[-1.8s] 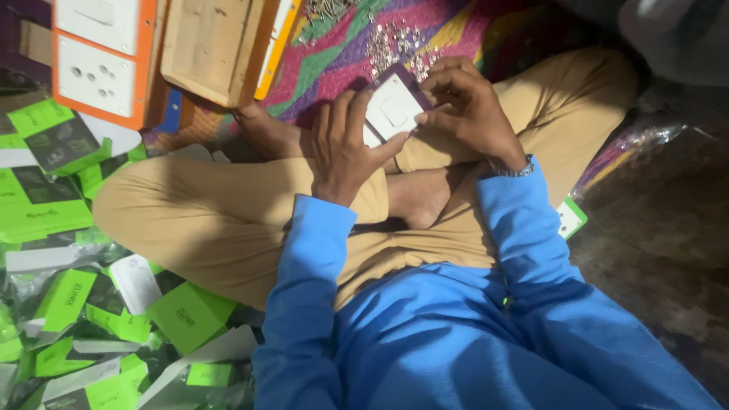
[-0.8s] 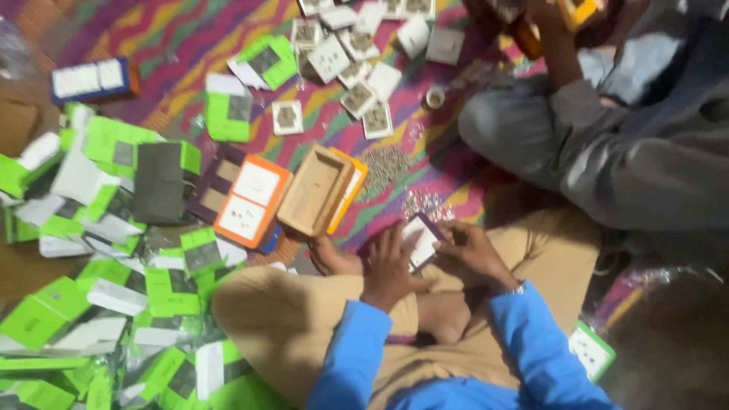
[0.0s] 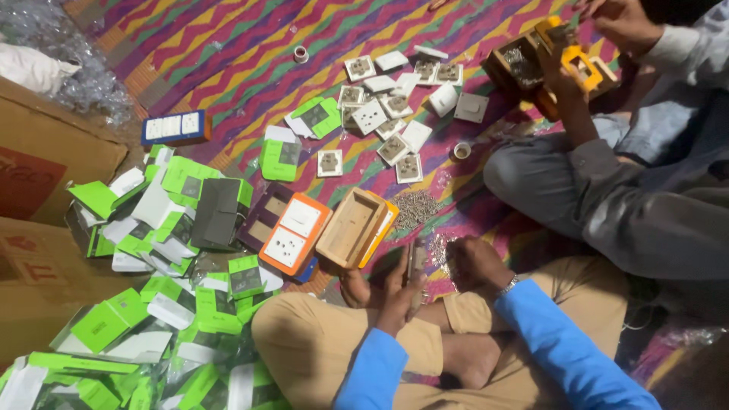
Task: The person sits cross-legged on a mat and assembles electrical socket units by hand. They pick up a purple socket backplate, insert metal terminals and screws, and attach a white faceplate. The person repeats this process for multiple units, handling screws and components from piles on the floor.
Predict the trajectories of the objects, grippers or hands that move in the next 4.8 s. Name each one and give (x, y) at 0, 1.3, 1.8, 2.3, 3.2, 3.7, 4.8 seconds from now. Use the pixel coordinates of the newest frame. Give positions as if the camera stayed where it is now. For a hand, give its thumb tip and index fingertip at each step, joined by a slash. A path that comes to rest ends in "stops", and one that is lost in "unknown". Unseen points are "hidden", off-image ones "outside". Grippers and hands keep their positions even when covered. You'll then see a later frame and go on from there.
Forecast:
purple plate with white switch and socket: (415, 277) (430, 287) (435, 294) (440, 299) stops
left hand: (424, 279)/(414, 248) (422, 276)/(416, 256) (430, 287)/(426, 264) (435, 294)/(433, 266) (436, 294)/(434, 267) (436, 294)/(435, 267) (440, 299)/(438, 271)
right hand: (456, 259)/(454, 256) (463, 249)/(464, 242) (449, 267)/(452, 254) (443, 269)/(445, 255) (443, 269)/(445, 263) (444, 266)/(446, 260) (454, 270)/(450, 261)

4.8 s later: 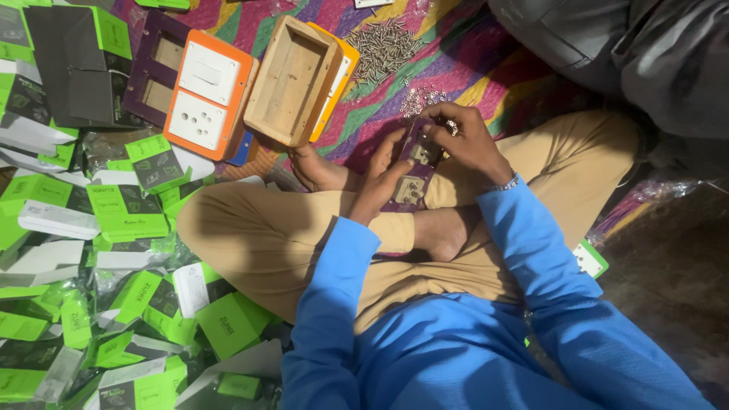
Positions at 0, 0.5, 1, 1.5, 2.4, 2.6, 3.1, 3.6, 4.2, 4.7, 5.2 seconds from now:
left hand: (410, 166)/(409, 133) (411, 162)/(407, 125) (408, 160)/(405, 123) stops

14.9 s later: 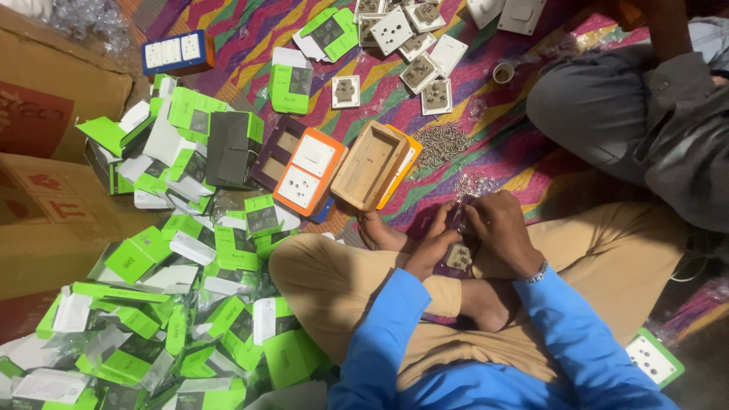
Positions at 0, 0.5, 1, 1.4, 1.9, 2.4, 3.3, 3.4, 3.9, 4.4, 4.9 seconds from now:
purple plate with white switch and socket: (460, 240) (462, 241) (466, 237) (466, 240) (472, 252) stops
left hand: (458, 236)/(455, 202) (460, 235)/(459, 202) (459, 234)/(456, 202) (461, 235)/(463, 202) (464, 242)/(474, 211) (467, 242)/(477, 215) (468, 245)/(472, 217) (467, 245)/(471, 217) (470, 244)/(473, 221) stops
right hand: (468, 210)/(475, 208) (470, 214)/(473, 205) (506, 196)/(504, 194) (485, 206)/(487, 202) (479, 219)/(479, 210) (483, 221)/(480, 215) (491, 214)/(491, 203) (484, 224)/(483, 210) (482, 222)/(482, 215) (481, 223)/(482, 216) (482, 223)/(486, 220)

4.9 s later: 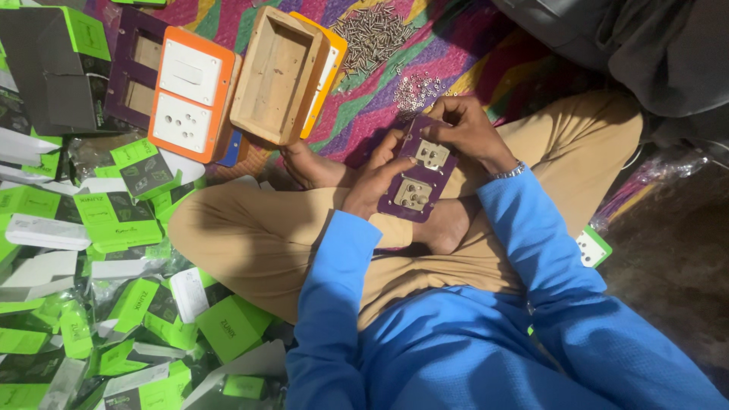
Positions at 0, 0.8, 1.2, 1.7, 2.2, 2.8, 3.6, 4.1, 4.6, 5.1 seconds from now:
purple plate with white switch and socket: (420, 172) (420, 172) (417, 169) (413, 165) (408, 168) (410, 174) (410, 174) (424, 178) (357, 128) (380, 138)
left hand: (414, 161)/(415, 137) (414, 163)/(417, 133) (410, 157)/(411, 130) (401, 146)/(404, 132) (395, 129)/(403, 123) (399, 130)/(408, 130) (403, 139)/(406, 134) (413, 152)/(433, 158) (394, 159)/(349, 89) (409, 154)/(376, 99)
right hand: (426, 133)/(431, 128) (425, 135)/(427, 133) (422, 131)/(423, 128) (419, 123)/(418, 118) (406, 127)/(425, 129) (406, 138)/(427, 135) (417, 120)/(412, 126) (434, 104)/(430, 107) (480, 68)/(477, 63) (400, 56)/(398, 40)

